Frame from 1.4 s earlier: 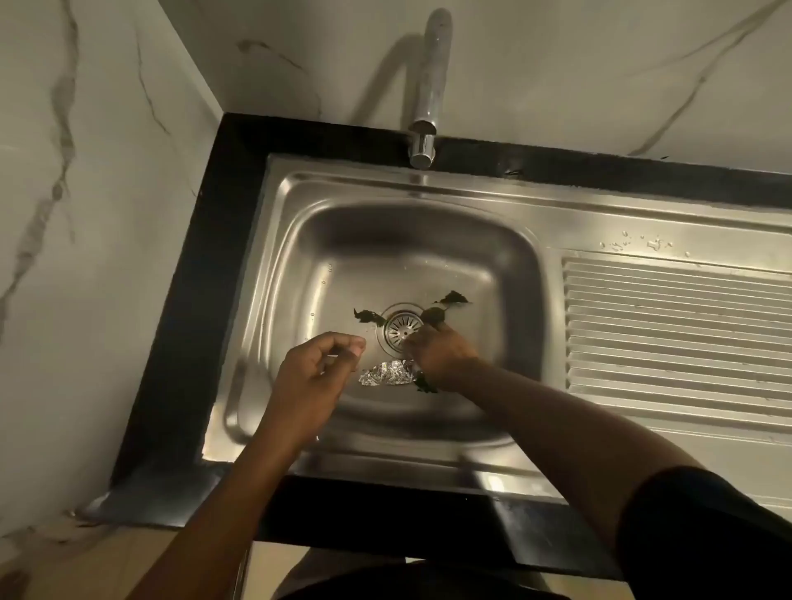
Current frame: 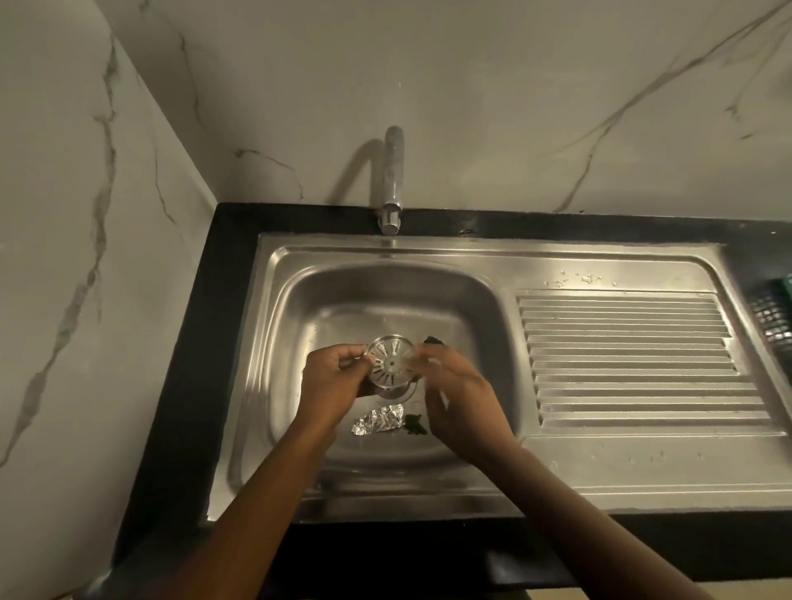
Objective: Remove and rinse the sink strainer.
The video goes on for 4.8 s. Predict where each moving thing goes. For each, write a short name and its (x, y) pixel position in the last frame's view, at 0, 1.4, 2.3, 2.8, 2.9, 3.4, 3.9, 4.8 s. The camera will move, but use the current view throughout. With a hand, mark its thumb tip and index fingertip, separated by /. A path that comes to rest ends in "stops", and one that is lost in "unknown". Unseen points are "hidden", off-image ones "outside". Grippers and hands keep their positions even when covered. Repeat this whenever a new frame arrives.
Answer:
round metal sink strainer: (390, 362) (424, 304) (372, 268) (387, 265) (392, 270) (368, 268) (394, 266) (392, 291)
left hand: (368, 361)/(373, 354) (384, 219)/(381, 228) (355, 280)/(358, 282) (365, 264)/(369, 277) (372, 263)/(374, 273) (347, 281)/(353, 287) (366, 272)/(367, 248) (361, 284)/(368, 270)
right hand: (434, 383)/(407, 359) (430, 312)/(428, 312) (387, 259)/(390, 269) (409, 261)/(408, 262) (414, 273)/(414, 271) (390, 256)/(383, 259) (425, 277)/(419, 258) (419, 287)/(410, 284)

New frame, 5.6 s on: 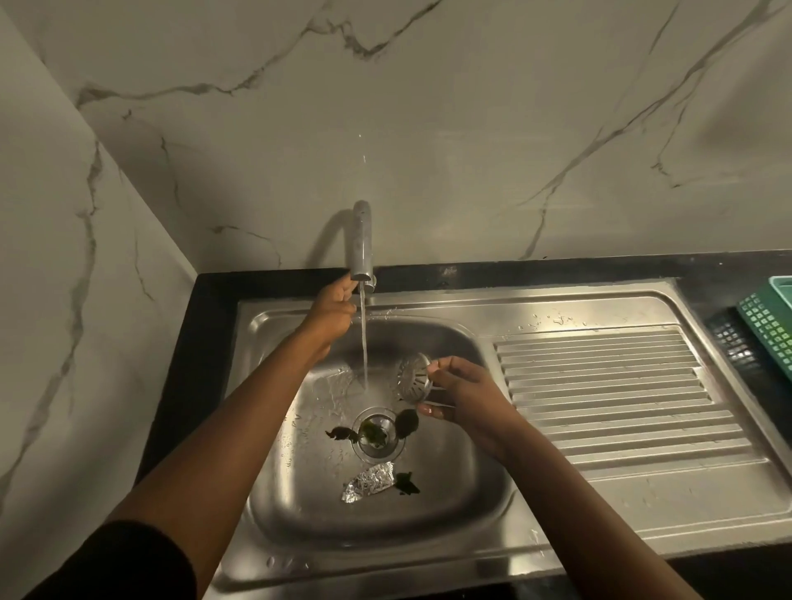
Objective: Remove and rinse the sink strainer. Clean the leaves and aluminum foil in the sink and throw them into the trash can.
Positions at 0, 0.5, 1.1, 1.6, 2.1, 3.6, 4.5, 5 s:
round metal sink strainer: (413, 377) (403, 359) (397, 359) (425, 301) (434, 279) stops
narrow curled green leaf: (342, 433) (342, 433) (342, 433) (342, 433) hidden (354, 438) (361, 440) hidden
oval green leaf: (406, 423) (406, 423) (406, 423) (406, 423) (406, 423) (408, 442) (404, 451) (402, 457)
jagged dark green leaf: (406, 484) (406, 484) (406, 484) (406, 484) (406, 484) (406, 484) (404, 478) (405, 466)
left hand: (345, 319)/(361, 284) (372, 335)/(380, 341) (380, 367)/(386, 365) (367, 369)/(371, 369) (350, 391)/(356, 390) (341, 444)/(349, 431) (353, 446)/(362, 432) (362, 457)/(367, 446)
right hand: (431, 370)/(423, 376) (416, 368)/(416, 370) (423, 359)/(422, 343) (444, 311)/(443, 310) (444, 293)/(448, 291) (410, 445)/(410, 441) (401, 487)/(404, 468) (414, 461)/(407, 454)

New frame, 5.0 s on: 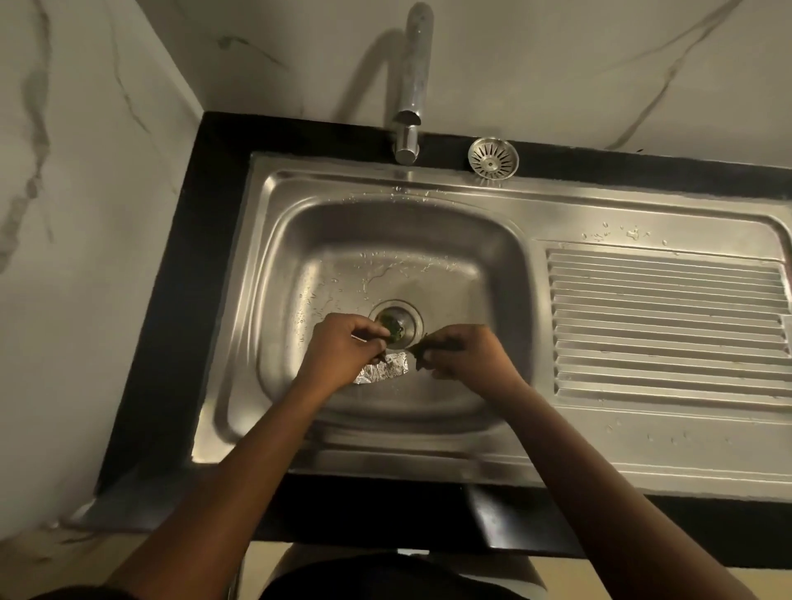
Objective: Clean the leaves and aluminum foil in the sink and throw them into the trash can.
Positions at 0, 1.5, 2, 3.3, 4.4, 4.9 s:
oval green leaf: (421, 353) (267, 554) (276, 502) hidden hidden hidden
jagged dark green leaf: (422, 361) (274, 569) (282, 510) hidden hidden hidden
left hand: (378, 345)/(384, 335) outside (262, 534)/(258, 533) outside (371, 371)/(369, 351) (364, 376)/(363, 352)
right hand: (433, 359)/(426, 351) (271, 560)/(266, 553) (279, 507)/(280, 498) outside (428, 372)/(423, 360) (412, 339)/(406, 326)

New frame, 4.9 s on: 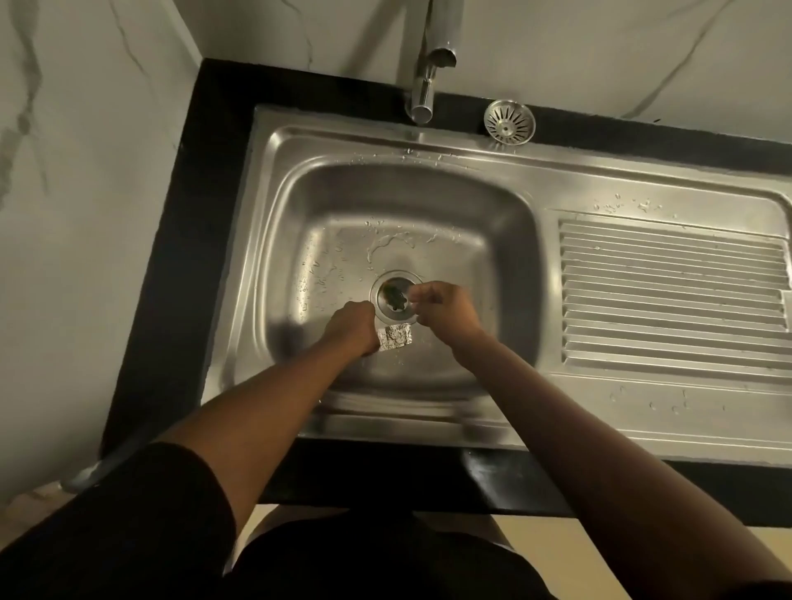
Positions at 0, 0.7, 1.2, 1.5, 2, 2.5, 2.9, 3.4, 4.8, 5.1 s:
crumpled aluminum foil: (392, 336) (345, 304) (333, 298) (337, 302) (329, 307) (329, 328) (347, 387) (276, 556) (242, 514) hidden
broad yellowish-green leaf: (394, 297) (394, 297) (381, 301) (383, 312) (359, 326) (411, 320) (416, 347) (296, 537) (263, 485) (247, 516)
left hand: (369, 347)/(367, 323) (332, 295)/(338, 277) (311, 296)/(328, 281) (317, 303)/(335, 290) (312, 310)/(328, 295) (312, 334)/(327, 314) (336, 389)/(340, 375) (256, 551)/(256, 549) (235, 523)/(229, 511) (228, 527)/(231, 516)
right hand: (419, 310)/(413, 296) (401, 306)/(396, 296) (382, 329)/(386, 290) (386, 320)/(382, 321) (356, 340)/(366, 339) (415, 324)/(412, 324) (421, 335)/(413, 339) (301, 525)/(294, 522) (270, 483)/(260, 478) (260, 508)/(248, 501)

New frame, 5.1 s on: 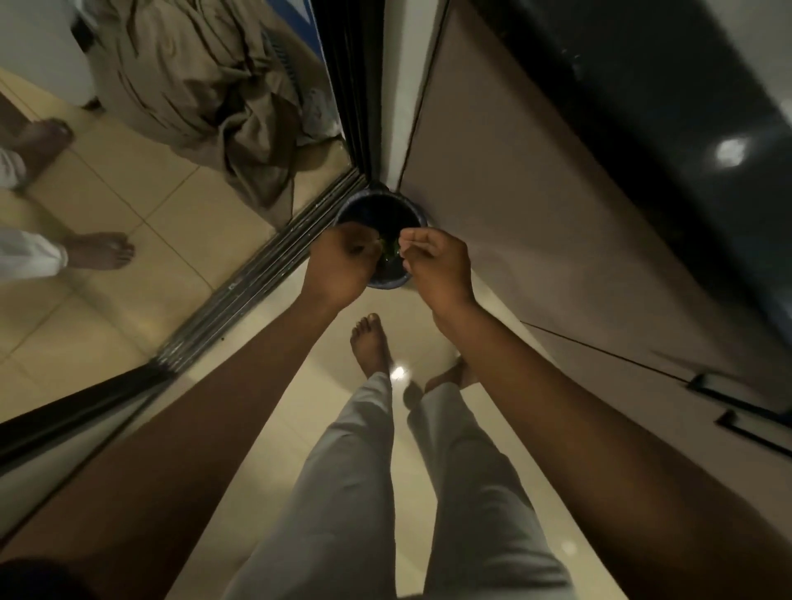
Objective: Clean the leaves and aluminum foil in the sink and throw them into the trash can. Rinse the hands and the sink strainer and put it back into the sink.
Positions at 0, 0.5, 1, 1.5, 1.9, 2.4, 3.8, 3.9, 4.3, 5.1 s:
left hand: (371, 243)/(373, 238) (597, 206)/(606, 196) unknown
right hand: (410, 255)/(401, 238) (684, 265)/(685, 227) outside outside outside outside outside outside outside outside

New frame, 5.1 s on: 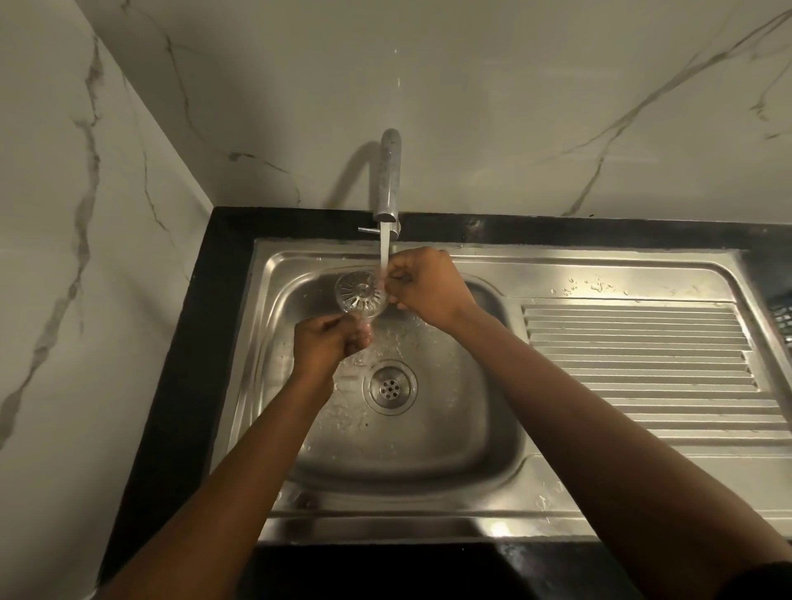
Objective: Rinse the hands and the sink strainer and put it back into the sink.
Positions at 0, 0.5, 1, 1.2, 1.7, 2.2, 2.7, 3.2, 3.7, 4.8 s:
round metal sink strainer: (360, 294) (394, 300) (383, 301) (370, 296) (388, 296) (370, 296) (398, 301) (418, 316) (424, 323) (418, 330)
left hand: (359, 319)/(363, 320) (376, 316)/(381, 321) (363, 321)/(370, 326) (354, 315)/(362, 316) (361, 310)/(366, 294) (342, 300)/(345, 278) (357, 290)/(364, 282) (371, 235)/(372, 226) (365, 227)/(370, 221) (400, 300)/(399, 316)
right hand: (393, 285)/(385, 284) (424, 303)/(424, 297) (409, 299)/(413, 295) (397, 287)/(396, 284) (414, 284)/(409, 278) (397, 300)/(388, 279) (422, 303)/(415, 284) (437, 318)/(435, 296) (440, 323)/(440, 302) (431, 336)/(430, 316)

